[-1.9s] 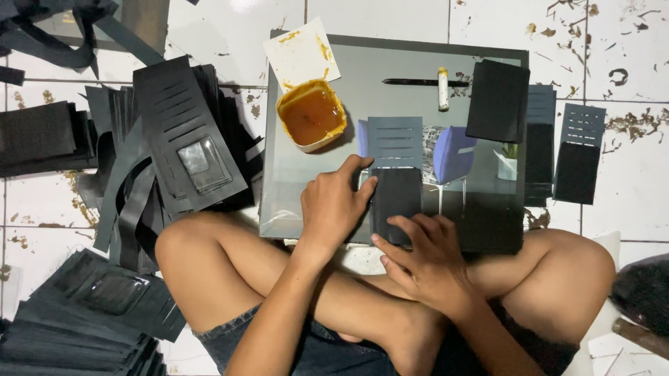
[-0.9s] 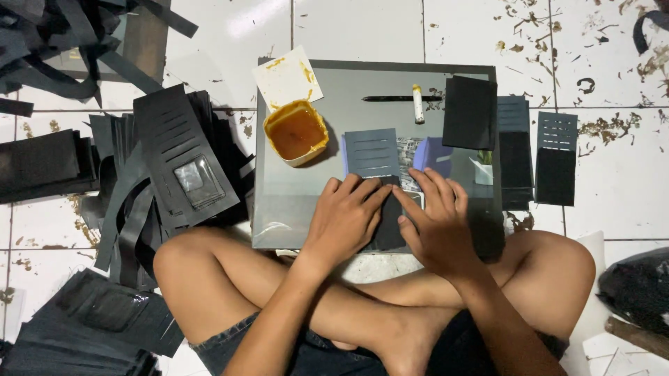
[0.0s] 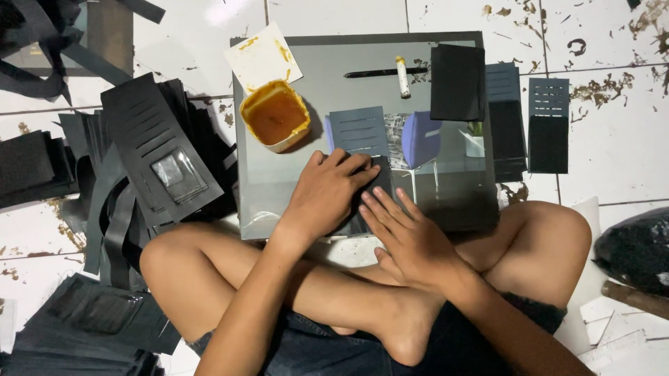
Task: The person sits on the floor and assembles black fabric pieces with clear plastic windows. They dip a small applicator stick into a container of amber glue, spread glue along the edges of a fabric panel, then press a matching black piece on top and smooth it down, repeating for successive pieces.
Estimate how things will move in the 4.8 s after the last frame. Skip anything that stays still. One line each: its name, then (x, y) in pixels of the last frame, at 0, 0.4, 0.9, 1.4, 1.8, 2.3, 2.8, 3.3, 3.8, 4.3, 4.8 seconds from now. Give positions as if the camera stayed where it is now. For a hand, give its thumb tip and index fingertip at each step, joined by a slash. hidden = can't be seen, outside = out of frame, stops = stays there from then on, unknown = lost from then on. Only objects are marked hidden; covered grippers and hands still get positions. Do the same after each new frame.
left hand: (350, 186)/(375, 174) (350, 187)/(374, 174) (351, 186)/(376, 173) (352, 185)/(375, 173) (351, 182)/(371, 180) (348, 181)/(374, 179) (349, 178)/(372, 179) (328, 198)/(352, 175) (335, 186)/(345, 186) (331, 191)/(346, 189) (330, 183)/(338, 165)
right hand: (377, 248)/(359, 207) (379, 245)/(357, 209) (378, 243)/(354, 213) (377, 247)/(353, 215) (388, 248)/(365, 213) (389, 256)/(357, 224) (382, 284)/(354, 248) (388, 229)/(374, 198) (381, 204)/(382, 198) (384, 200)/(384, 194) (358, 223)/(360, 221)

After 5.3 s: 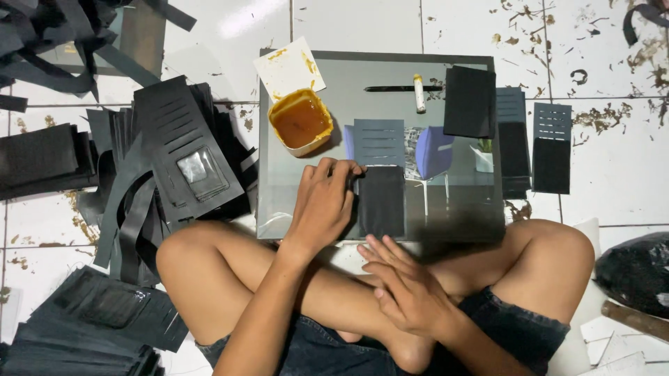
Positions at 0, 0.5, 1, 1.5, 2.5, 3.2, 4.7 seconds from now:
slotted wallet panel with black lining: (380, 178) (380, 178) (380, 178) (378, 186) (387, 278) (391, 273) (493, 290)
left hand: (343, 194)/(357, 170) (379, 191)/(392, 174) (374, 188)/(387, 168) (349, 207)/(359, 186) (373, 272)/(363, 235) (372, 292)/(377, 280) (484, 295)/(495, 297)
right hand: (377, 289)/(367, 268) (404, 209)/(401, 196) (405, 269)/(400, 252) (410, 283)/(406, 268) (418, 285)/(415, 266) (420, 289)/(413, 268) (530, 310)/(490, 272)

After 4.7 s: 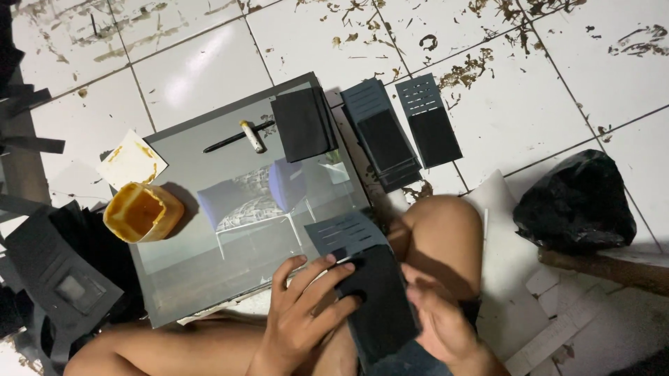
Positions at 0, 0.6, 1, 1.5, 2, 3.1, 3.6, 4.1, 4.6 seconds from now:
slotted wallet panel with black lining: (366, 287) (402, 229) (390, 121) (371, 123) stops
slotted wallet panel with clear window: (61, 276) (61, 276) (61, 276) (61, 276) (61, 276) (61, 276) (61, 276) (151, 338) (262, 285)
left hand: (346, 299)/(352, 298) (271, 257)/(265, 233) (283, 239)/(271, 216) (269, 242)/(268, 234) (253, 279)/(260, 291) (66, 357)/(114, 363) (70, 350)/(118, 342) (132, 343)/(125, 341) (240, 294)/(240, 269)
right hand: (407, 295)/(373, 266) (429, 247)/(419, 218) (419, 136)/(412, 117) (422, 146)/(422, 147) (336, 281)/(334, 276) (160, 304)/(160, 285) (136, 281)/(148, 282) (198, 300)/(201, 319) (308, 285)/(304, 279)

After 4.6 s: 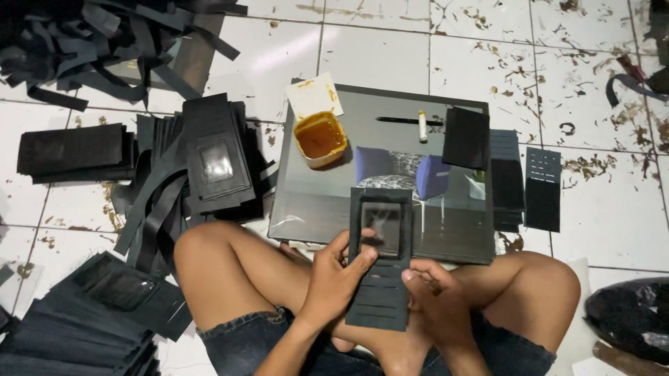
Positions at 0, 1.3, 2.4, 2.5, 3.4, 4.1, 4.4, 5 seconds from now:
slotted wallet panel with clear window: (379, 258) (394, 215) (391, 189) stops
left hand: (373, 256)/(376, 235) (359, 239)/(365, 215) (374, 217)/(377, 190) stops
right hand: (408, 279)/(400, 272) (387, 241)/(388, 220) (411, 254)/(388, 241) (411, 255)/(390, 241) (402, 262)/(400, 238) (399, 261)/(393, 238) (400, 264)/(392, 243) (404, 257)/(403, 228)

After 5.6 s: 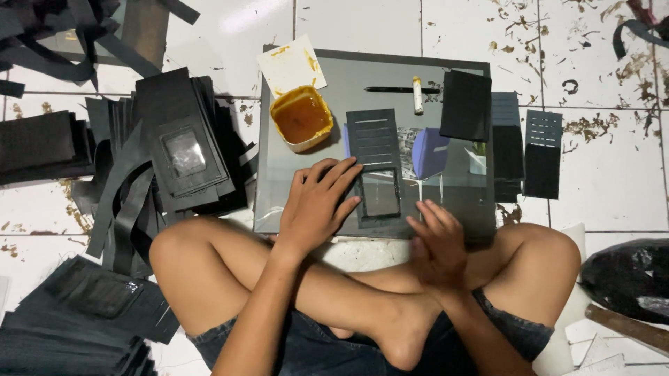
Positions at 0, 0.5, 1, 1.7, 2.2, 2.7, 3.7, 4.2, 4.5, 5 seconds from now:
white glue applicator stick: (417, 95) (421, 99) (376, 106) (305, 115) (360, 146) (414, 161) (369, 155) (355, 160) (355, 169) (356, 188)
left hand: (359, 199)/(363, 166) (358, 205)/(365, 170) (355, 198)/(355, 167) (351, 201)/(349, 168) (358, 200)/(351, 165) (360, 204)/(356, 164) (359, 201)/(353, 157) (360, 204)/(351, 155) (360, 204)/(350, 155) (341, 200)/(349, 157)
right hand: (416, 240)/(403, 219) (409, 118)/(421, 111) (386, 126)/(390, 109) (319, 116)/(326, 110) (381, 126)/(373, 139) (425, 171)/(430, 162) (376, 168)/(376, 165) (363, 173)/(361, 168) (364, 182)/(364, 177) (364, 203)/(363, 198)

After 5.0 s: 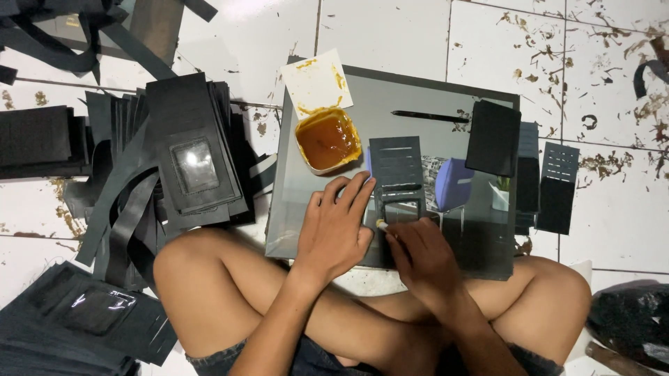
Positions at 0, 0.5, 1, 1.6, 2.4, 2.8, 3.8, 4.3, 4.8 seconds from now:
white glue applicator stick: (387, 226) (389, 180) (356, 142) (451, 193) (425, 192) (428, 218) (415, 185) (338, 149) (433, 165)
left hand: (360, 227)/(373, 182) (363, 219)/(375, 185) (362, 221)/(372, 187) (367, 213)/(375, 184) (388, 196)/(408, 173) (388, 196)/(407, 170) (385, 203)/(402, 178) (395, 203)/(392, 194) (387, 199)/(403, 176)
right hand: (386, 235)/(385, 229) (399, 192)/(399, 180) (352, 134)/(356, 132) (470, 187)/(463, 183) (429, 190)/(427, 188) (430, 218)/(430, 213) (429, 202)/(429, 185) (333, 139)/(339, 140) (460, 156)/(448, 156)

